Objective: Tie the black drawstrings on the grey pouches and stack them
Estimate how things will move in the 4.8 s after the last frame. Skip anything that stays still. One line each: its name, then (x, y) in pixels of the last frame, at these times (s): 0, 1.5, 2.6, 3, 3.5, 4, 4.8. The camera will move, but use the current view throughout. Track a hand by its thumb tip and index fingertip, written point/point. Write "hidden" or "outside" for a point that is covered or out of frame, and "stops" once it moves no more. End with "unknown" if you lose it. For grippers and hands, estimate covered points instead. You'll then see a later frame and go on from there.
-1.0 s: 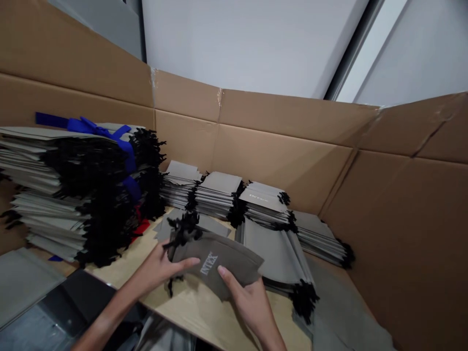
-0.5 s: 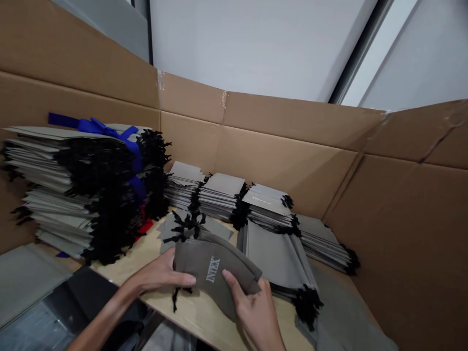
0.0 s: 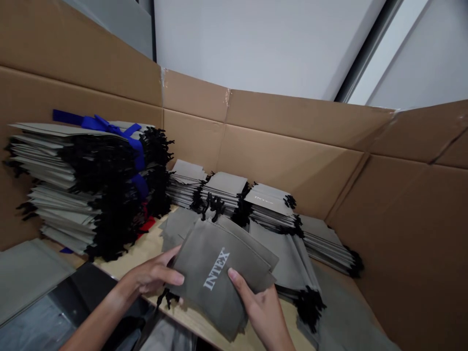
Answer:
bunch of grey INTEX-printed pouches: (221, 270) (215, 270) (219, 269) (218, 273) (218, 269) (215, 273) (210, 269)
right hand: (234, 271)/(237, 255) (227, 272)/(225, 267) (228, 270)/(225, 258) (227, 276)/(224, 265) (229, 271)/(224, 261) (227, 278)/(223, 265) (229, 273)/(230, 269)

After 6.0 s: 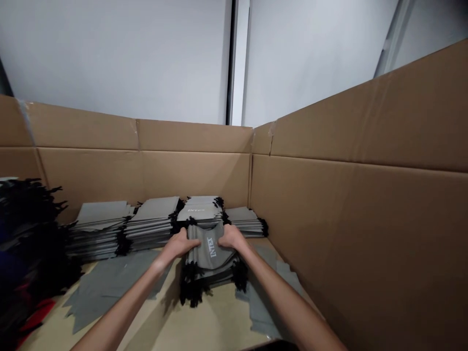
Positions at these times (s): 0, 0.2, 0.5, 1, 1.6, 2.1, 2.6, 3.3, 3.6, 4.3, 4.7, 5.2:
single flat grey fabric piece: hidden hidden hidden (265, 272) (221, 243) (132, 258) (166, 251) hidden hidden hidden hidden hidden
left hand: (197, 237)/(194, 233) (196, 238)/(193, 232) (196, 240)/(193, 235) (197, 233)/(185, 227) (209, 240)/(215, 230) (130, 288)/(136, 272) (166, 228)/(161, 237) (252, 215)/(252, 212) (251, 219)/(253, 214) (253, 214)/(257, 212) (255, 218)/(256, 213) (252, 214)/(258, 210)

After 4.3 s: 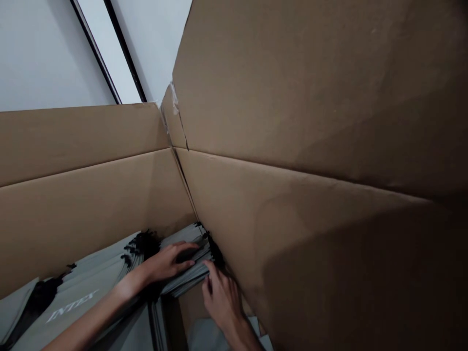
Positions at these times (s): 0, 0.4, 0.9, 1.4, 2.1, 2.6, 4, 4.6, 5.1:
bunch of plain grey drawstring pouches: (183, 242) (183, 242) (183, 242) (183, 242) (183, 242) (183, 242) (183, 242) (183, 241) (163, 208)
left hand: (193, 262)/(201, 248) (196, 269)/(200, 251) (191, 262)/(201, 246) (196, 272)/(198, 252) (186, 255)/(199, 241) (185, 256)/(201, 242) (180, 261)/(198, 250) (184, 257)/(194, 249) (155, 232)/(165, 207)

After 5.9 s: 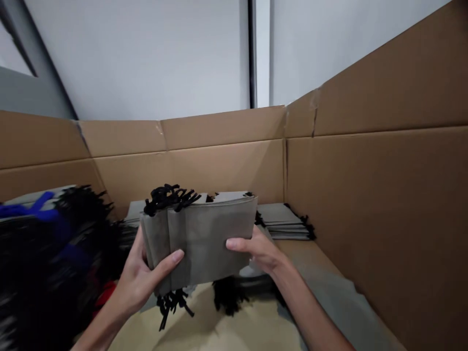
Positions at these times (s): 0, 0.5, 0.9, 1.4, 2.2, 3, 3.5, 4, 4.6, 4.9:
bunch of plain grey drawstring pouches: (201, 239) (159, 310) (171, 317) (164, 325) (162, 323) (158, 333) (162, 322) (167, 324) stops
left hand: (181, 243)/(168, 217) (146, 311)/(142, 298) (154, 324)/(153, 303) (145, 334)/(150, 310) (147, 335)/(152, 317) (138, 315)/(148, 310) (107, 321)/(116, 323) outside outside outside
right hand: (225, 234)/(218, 222) (172, 305)/(180, 293) (179, 320)/(188, 299) (172, 329)/(181, 311) (174, 322)/(174, 292) (171, 315)/(182, 297) (181, 313)/(193, 298) outside outside outside

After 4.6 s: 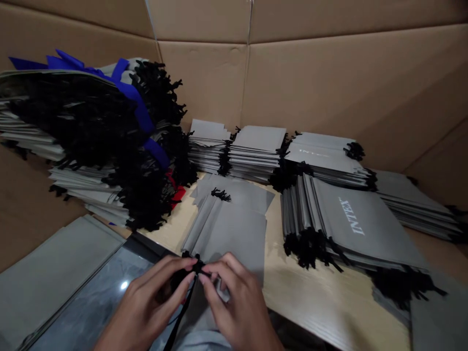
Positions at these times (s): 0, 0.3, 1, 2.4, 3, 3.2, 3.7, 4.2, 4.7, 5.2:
left hand: (192, 280)/(198, 264) (195, 276)/(203, 261) (197, 269)/(193, 273) (187, 287)/(201, 279) (186, 291)/(207, 277) (187, 286)/(212, 268) (202, 273)/(210, 268) (205, 261)/(207, 262) (193, 274)/(204, 264) (196, 280)/(210, 272)
right hand: (205, 277)/(199, 276) (208, 285)/(201, 273) (206, 274)/(203, 269) (210, 287)/(211, 279) (209, 296)/(210, 285) (213, 293)/(213, 283) (216, 277)/(210, 273) (218, 269)/(219, 263) (219, 270)/(217, 266) (219, 274)/(216, 267)

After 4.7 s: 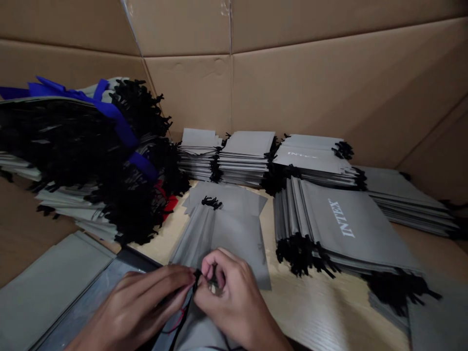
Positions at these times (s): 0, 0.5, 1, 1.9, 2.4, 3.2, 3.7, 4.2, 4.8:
left hand: (178, 291)/(189, 280) (177, 298)/(194, 288) (180, 283)/(194, 281) (181, 289)/(196, 283) (189, 284)/(199, 271) (183, 288)/(190, 276) (177, 289)/(188, 283) (182, 291)/(179, 283) (178, 294)/(182, 284)
right hand: (205, 285)/(203, 281) (206, 289)/(203, 281) (206, 292)/(203, 284) (207, 291)/(206, 286) (208, 284)/(206, 280) (197, 281)/(189, 270) (204, 282)/(191, 275) (205, 278)/(192, 270) (204, 280)/(194, 271)

